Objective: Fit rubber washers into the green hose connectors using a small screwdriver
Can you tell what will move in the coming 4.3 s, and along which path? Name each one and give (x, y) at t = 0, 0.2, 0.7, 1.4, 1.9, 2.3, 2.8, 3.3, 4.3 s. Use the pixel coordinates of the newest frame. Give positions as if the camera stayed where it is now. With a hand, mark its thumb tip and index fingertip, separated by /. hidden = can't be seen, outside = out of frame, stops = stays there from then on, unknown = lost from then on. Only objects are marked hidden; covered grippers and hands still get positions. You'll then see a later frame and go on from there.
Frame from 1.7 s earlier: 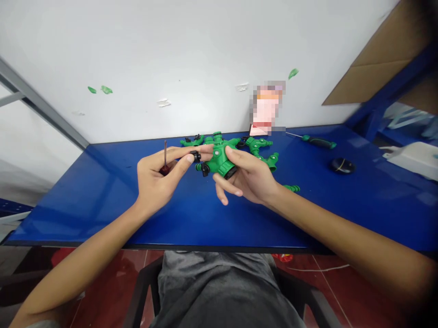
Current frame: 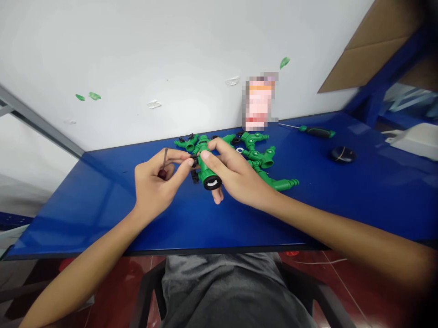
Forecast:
green hose connector with black cap: (208, 169) (210, 170) (210, 171) (211, 175) (210, 173) (222, 154) (220, 148) (216, 150) (223, 149)
small red-handled screwdriver: (164, 166) (165, 167) (168, 181) (179, 186) (178, 178) (165, 138) (180, 147) (178, 150) (193, 157)
small black valve handle: (195, 161) (197, 161) (199, 163) (199, 166) (198, 165) (211, 147) (210, 141) (208, 149) (217, 145)
left hand: (192, 160)/(188, 160) (194, 162)/(189, 162) (197, 166)/(194, 165) (194, 171)/(197, 169) (197, 171)/(197, 169) (176, 149)/(179, 147) (204, 153)/(200, 152) (200, 153)/(195, 153) (195, 159)/(203, 160)
right hand: (198, 151)/(205, 159) (201, 150)/(209, 161) (200, 149)/(212, 164) (200, 151)/(211, 168) (198, 151)/(213, 165) (219, 124)/(216, 147) (219, 127)/(225, 141) (213, 139)/(214, 146) (222, 126)/(217, 141)

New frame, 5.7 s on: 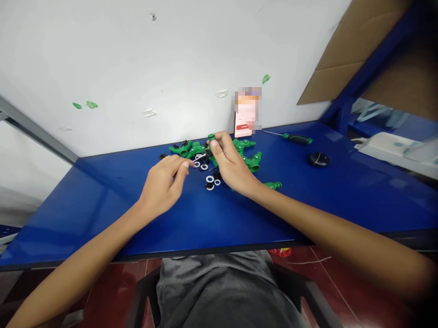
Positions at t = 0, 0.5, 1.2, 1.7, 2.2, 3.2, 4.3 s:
small red-handled screwdriver: (190, 163) (179, 170) (188, 167) (192, 163) (192, 164) (174, 184) (184, 176)
small black valve handle: (208, 153) (204, 157) (203, 159) (201, 160) (200, 162) stops
left hand: (189, 165)/(194, 170) (192, 167)/(192, 172) (188, 168)/(193, 171) (185, 169)/(192, 165) (184, 167)/(193, 166) (194, 170)/(191, 182) (193, 175)/(200, 181)
right hand: (209, 139)/(211, 147) (208, 142)/(200, 150) (207, 145)/(195, 150) (205, 145)/(194, 151) (205, 144)/(195, 151) (203, 154)/(193, 154) (201, 164)/(201, 160)

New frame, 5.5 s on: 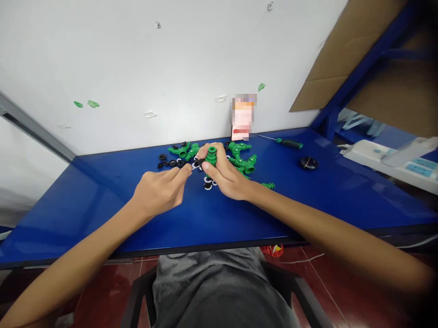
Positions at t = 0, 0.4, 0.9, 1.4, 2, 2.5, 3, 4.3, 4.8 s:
green hose connector with black cap: (211, 157) (208, 163) (207, 160) (212, 175) (205, 163) (205, 166) (205, 159) (199, 159) (197, 162)
small red-handled screwdriver: (192, 169) (174, 184) (192, 173) (191, 183) (191, 174) (175, 184) (188, 175) (175, 166) (171, 164)
small black valve handle: (201, 163) (199, 169) (199, 166) (203, 178) hidden hidden hidden (191, 159) hidden
left hand: (186, 176)/(191, 175) (190, 177)/(198, 184) (185, 179)/(191, 180) (193, 186)/(203, 193) (185, 178)/(189, 183) (190, 177)/(196, 186) (188, 176)/(191, 184) (191, 166)/(188, 164) (194, 168)/(190, 164)
right hand: (203, 164)/(202, 160) (201, 170)/(199, 164) (199, 165)/(199, 163) (203, 186)/(203, 177) (197, 166)/(199, 164) (198, 172)/(198, 166) (197, 165)/(198, 162) (193, 163)/(187, 151) (191, 169)/(195, 171)

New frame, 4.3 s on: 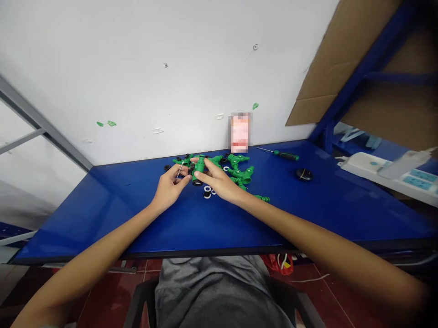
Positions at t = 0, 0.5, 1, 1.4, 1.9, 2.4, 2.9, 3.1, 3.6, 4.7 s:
green hose connector with black cap: (198, 169) (194, 173) (191, 175) (190, 173) (192, 176) (194, 182) (192, 181) (191, 179) (187, 181) (148, 178)
small red-handled screwdriver: (177, 175) (174, 174) (176, 183) (177, 176) (180, 183) (188, 181) (185, 178) (179, 180) (176, 175) (185, 174)
left hand: (192, 175)/(189, 174) (193, 177)/(191, 173) (189, 177)/(187, 180) (192, 180)/(186, 178) (189, 182)/(189, 178) (190, 185)/(189, 178) (187, 180)/(186, 184) (190, 179)/(182, 185) (188, 181)/(178, 183) (177, 178)/(183, 181)
right hand: (193, 173)/(188, 162) (190, 178)/(195, 180) (188, 178)/(199, 182) (188, 180)/(201, 183) (189, 179)/(202, 182) (189, 178)/(188, 182) (187, 178)/(203, 182) (188, 178)/(201, 182) (188, 185)/(181, 177) (217, 164)/(213, 166)

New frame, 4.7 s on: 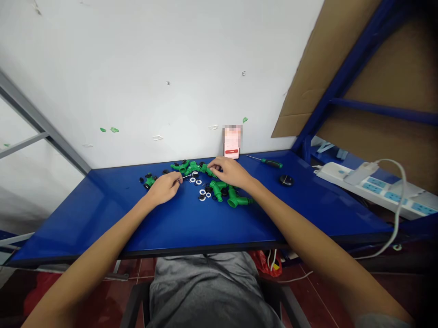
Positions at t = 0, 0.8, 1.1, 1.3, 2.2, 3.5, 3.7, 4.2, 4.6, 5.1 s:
small red-handled screwdriver: (182, 179) (143, 165) (138, 172) (143, 172) (172, 182) (184, 185) (174, 174) (169, 175) (168, 168) (178, 181)
black threaded cap: (203, 192) (203, 192) (203, 192) (203, 192) (203, 192) (203, 184) stops
left hand: (175, 182)/(180, 185) (149, 166)/(148, 169) (145, 176)/(139, 180) (146, 181)/(143, 180) (175, 184)/(176, 180) (192, 190)/(194, 185) (181, 176)/(180, 176) (170, 180)/(175, 175) (180, 170)/(180, 164) (188, 191)/(191, 183)
right hand: (212, 169)/(208, 171) (216, 174)/(214, 171) (214, 172)/(214, 171) (207, 169)/(205, 170) (206, 173)/(202, 174) (207, 189)/(201, 186) (207, 187)/(201, 186) (206, 189)/(200, 187) (209, 182)/(206, 179) (212, 194)/(214, 189)

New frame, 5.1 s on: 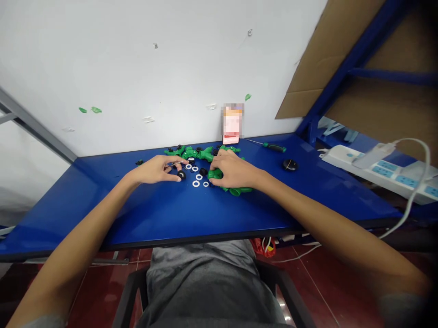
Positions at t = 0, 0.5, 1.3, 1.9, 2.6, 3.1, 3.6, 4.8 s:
small red-handled screwdriver: (172, 168) (172, 170) (188, 170) (188, 179) (185, 170) (190, 180) (197, 191) (192, 192)
green hose connector with open end: (216, 175) (210, 165) (214, 154) (213, 154) (208, 167) (209, 167) (211, 164) (212, 160)
white rubber washer: (196, 183) (196, 183) (196, 183) (196, 183) (198, 168) (201, 167) hidden (206, 159)
left hand: (182, 179)/(186, 170) (179, 177)/(181, 174) (192, 171)/(194, 170) (198, 189)/(197, 181) (198, 171)/(200, 166) (198, 174)/(199, 170) (196, 176)/(206, 168) (195, 174)/(203, 161)
right hand: (209, 181)/(212, 176) (204, 162)/(208, 158) (203, 162)/(210, 154) (206, 161)/(209, 152) (202, 171)/(202, 168) (205, 172)/(203, 168) (205, 168)/(206, 165) (203, 165)/(208, 161)

